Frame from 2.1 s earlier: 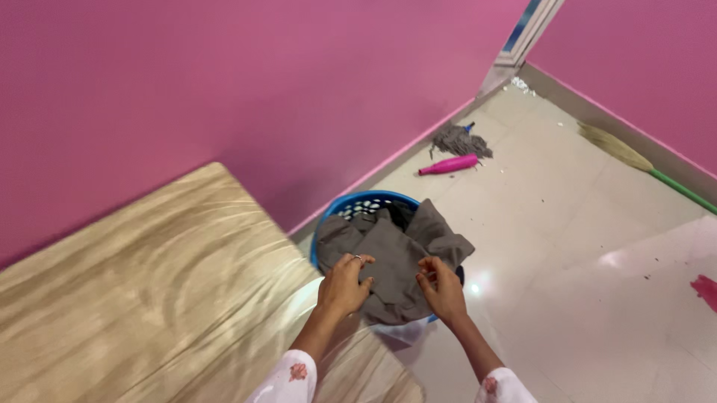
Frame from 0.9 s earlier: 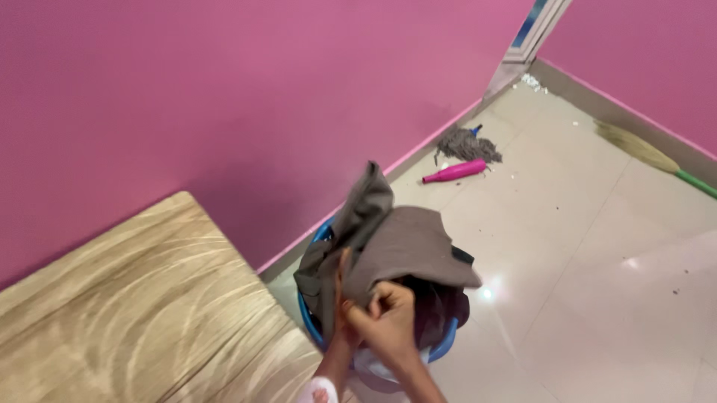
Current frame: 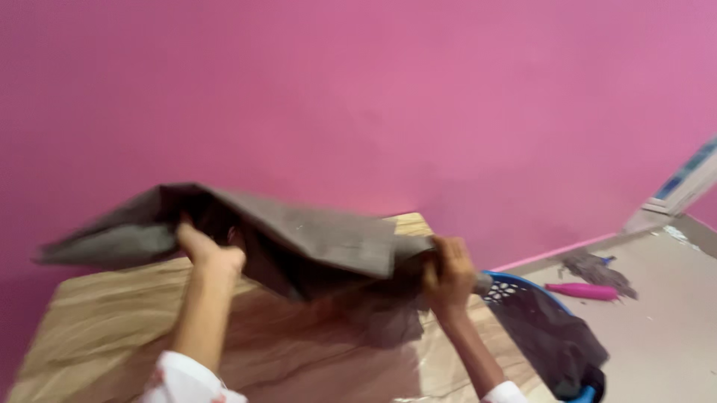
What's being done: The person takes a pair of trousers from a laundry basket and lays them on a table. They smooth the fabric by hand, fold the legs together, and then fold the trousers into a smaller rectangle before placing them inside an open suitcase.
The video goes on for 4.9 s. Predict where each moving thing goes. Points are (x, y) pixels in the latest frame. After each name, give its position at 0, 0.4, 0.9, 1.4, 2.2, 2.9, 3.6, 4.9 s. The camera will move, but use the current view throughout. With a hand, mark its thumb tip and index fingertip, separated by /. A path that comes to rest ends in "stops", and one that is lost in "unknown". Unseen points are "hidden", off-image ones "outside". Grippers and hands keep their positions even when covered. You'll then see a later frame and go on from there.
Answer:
grey trousers: (297, 249) (303, 332) (312, 320) (291, 329) (237, 339) (229, 282) (280, 195) (258, 339)
left hand: (194, 205)/(214, 190) (315, 353)/(302, 288) (267, 269)/(274, 252) (231, 334)/(229, 318) (258, 306)/(236, 265) (52, 180)/(37, 180) (117, 159)/(95, 175) (247, 379)/(234, 355)
right hand: (434, 256)/(434, 239) (310, 315)/(306, 304) (365, 364)/(392, 278) (337, 316)/(331, 309) (279, 314)/(280, 286) (432, 249)/(434, 239) (535, 147)/(533, 137) (456, 331)/(452, 326)

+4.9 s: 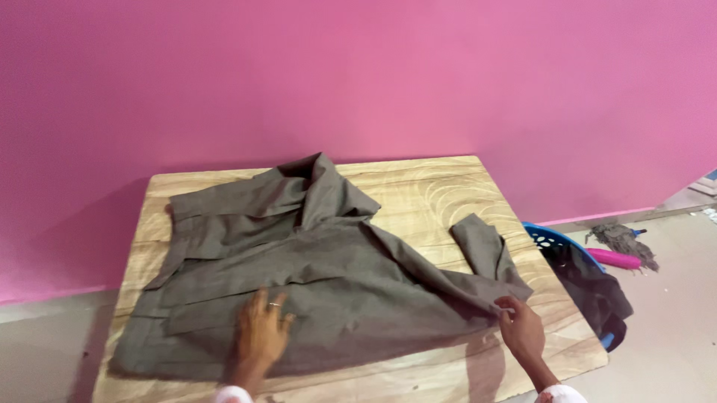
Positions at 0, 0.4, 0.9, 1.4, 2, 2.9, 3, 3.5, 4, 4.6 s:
grey trousers: (308, 280) (307, 274) (304, 272) (319, 264) (314, 274) (309, 261) (311, 257) (320, 243) (315, 259) (322, 255)
left hand: (294, 314)/(282, 290) (380, 314)/(347, 287) (370, 302)/(340, 276) (368, 302)/(342, 279) (367, 318)/(338, 286) (283, 246)/(279, 234) (290, 236)/(288, 226) (277, 247)/(250, 220) (229, 264)/(203, 235) (340, 219)/(321, 186)
right hand: (502, 308)/(497, 302) (506, 318)/(510, 279) (494, 304)/(487, 268) (536, 235)/(533, 235) (518, 312)/(514, 296) (357, 226)/(357, 217) (337, 218)/(344, 201) (366, 174)/(358, 165) (401, 237)/(405, 220) (384, 233)/(382, 226)

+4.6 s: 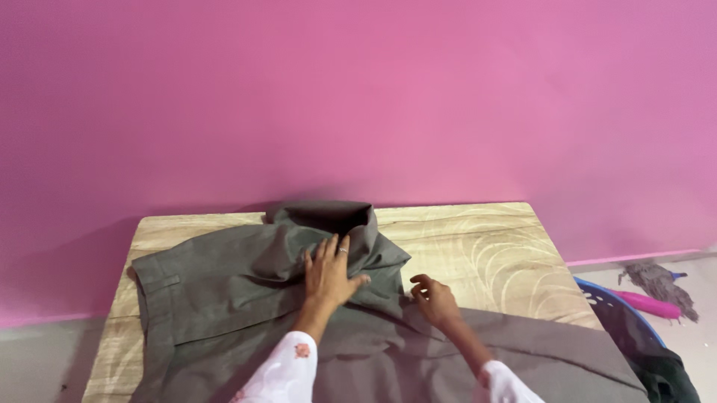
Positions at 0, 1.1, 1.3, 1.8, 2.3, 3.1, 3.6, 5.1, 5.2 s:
grey trousers: (342, 319) (332, 320) (336, 320) (348, 323) (338, 312) (355, 300) (387, 335) (344, 371) (355, 369)
left hand: (367, 279)/(344, 235) (309, 342)/(277, 290) (329, 336)/(292, 282) (362, 300)/(348, 301) (309, 250)/(316, 217) (271, 230)/(273, 193) (190, 360)/(200, 316) outside/(431, 393) outside/(451, 396)
right hand: (415, 290)/(412, 280) (573, 279)/(578, 261) (508, 288)/(505, 275) (483, 265)/(481, 245) (530, 268)/(526, 273) (559, 248)/(554, 239) (643, 305)/(627, 287) (602, 366)/(599, 367) (601, 370)/(588, 367)

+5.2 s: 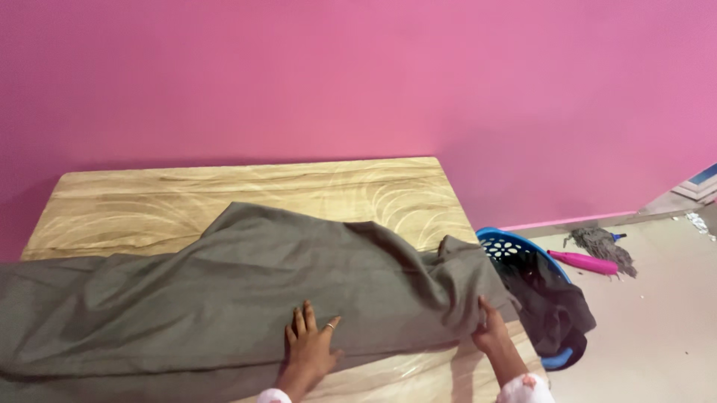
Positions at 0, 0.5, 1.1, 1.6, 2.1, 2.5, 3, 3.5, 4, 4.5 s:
grey trousers: (258, 300) (286, 278) (298, 269) (287, 275) (291, 275) (283, 276) (289, 269) (274, 277) (293, 297) (281, 304)
left hand: (340, 354)/(336, 316) (410, 243)/(416, 225) (290, 129)/(312, 130) (329, 155)/(336, 157) (437, 289)/(427, 269) (342, 224)/(342, 225) (233, 157)/(247, 158) (393, 202)/(398, 198) (318, 330)/(291, 294) (156, 333)/(105, 333)
right hand: (480, 296)/(474, 296) (439, 269)/(433, 257) (477, 278)/(478, 272) (445, 234)/(446, 230) (502, 236)/(482, 244) (400, 281)/(389, 275) (369, 241)/(360, 214) (435, 259)/(414, 250) (528, 249)/(534, 244) (383, 306)/(380, 294)

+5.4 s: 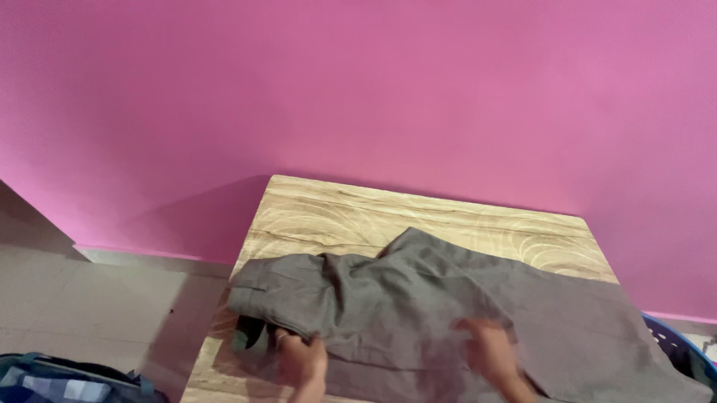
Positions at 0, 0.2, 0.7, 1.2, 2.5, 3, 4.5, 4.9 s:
grey trousers: (437, 319) (444, 325) (442, 314) (435, 312) (432, 313) (432, 316) (423, 303) (428, 306)
left hand: (317, 336)/(295, 335) (345, 338)/(329, 327) (281, 303)/(262, 289) (276, 274)/(268, 277) (246, 317)/(224, 302) (252, 326)/(221, 305) (430, 343)/(410, 309) (430, 345)/(408, 311)
right hand: (468, 344)/(455, 325) (332, 331)/(335, 294) (335, 256)/(331, 236) (326, 313)/(310, 291) (430, 328)/(436, 321) (422, 398)/(410, 377) (533, 377)/(531, 362) (614, 375)/(603, 355)

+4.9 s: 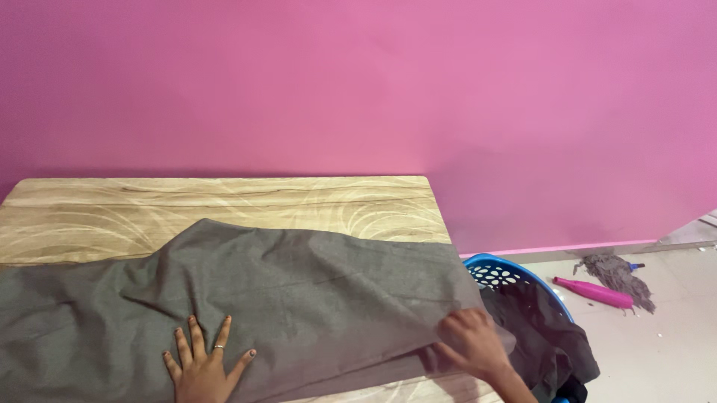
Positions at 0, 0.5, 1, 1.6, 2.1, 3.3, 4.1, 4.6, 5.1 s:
grey trousers: (241, 311) (253, 309) (235, 316) (227, 334) (231, 314) (232, 301) (230, 314) (227, 325) (230, 320)
left hand: (251, 355)/(226, 318) (254, 351)/(224, 317) (259, 362)/(230, 320) (151, 329)/(135, 302) (133, 280)/(121, 259) (166, 307)/(161, 272) outside outside (113, 336)/(101, 297)
right hand: (448, 351)/(438, 332) (517, 309)/(541, 307) (490, 327)/(509, 307) (323, 324)/(331, 301) (285, 267)/(287, 250) (314, 285)/(332, 253) (109, 377)/(128, 344) (131, 373)/(142, 374) (236, 340)/(248, 301)

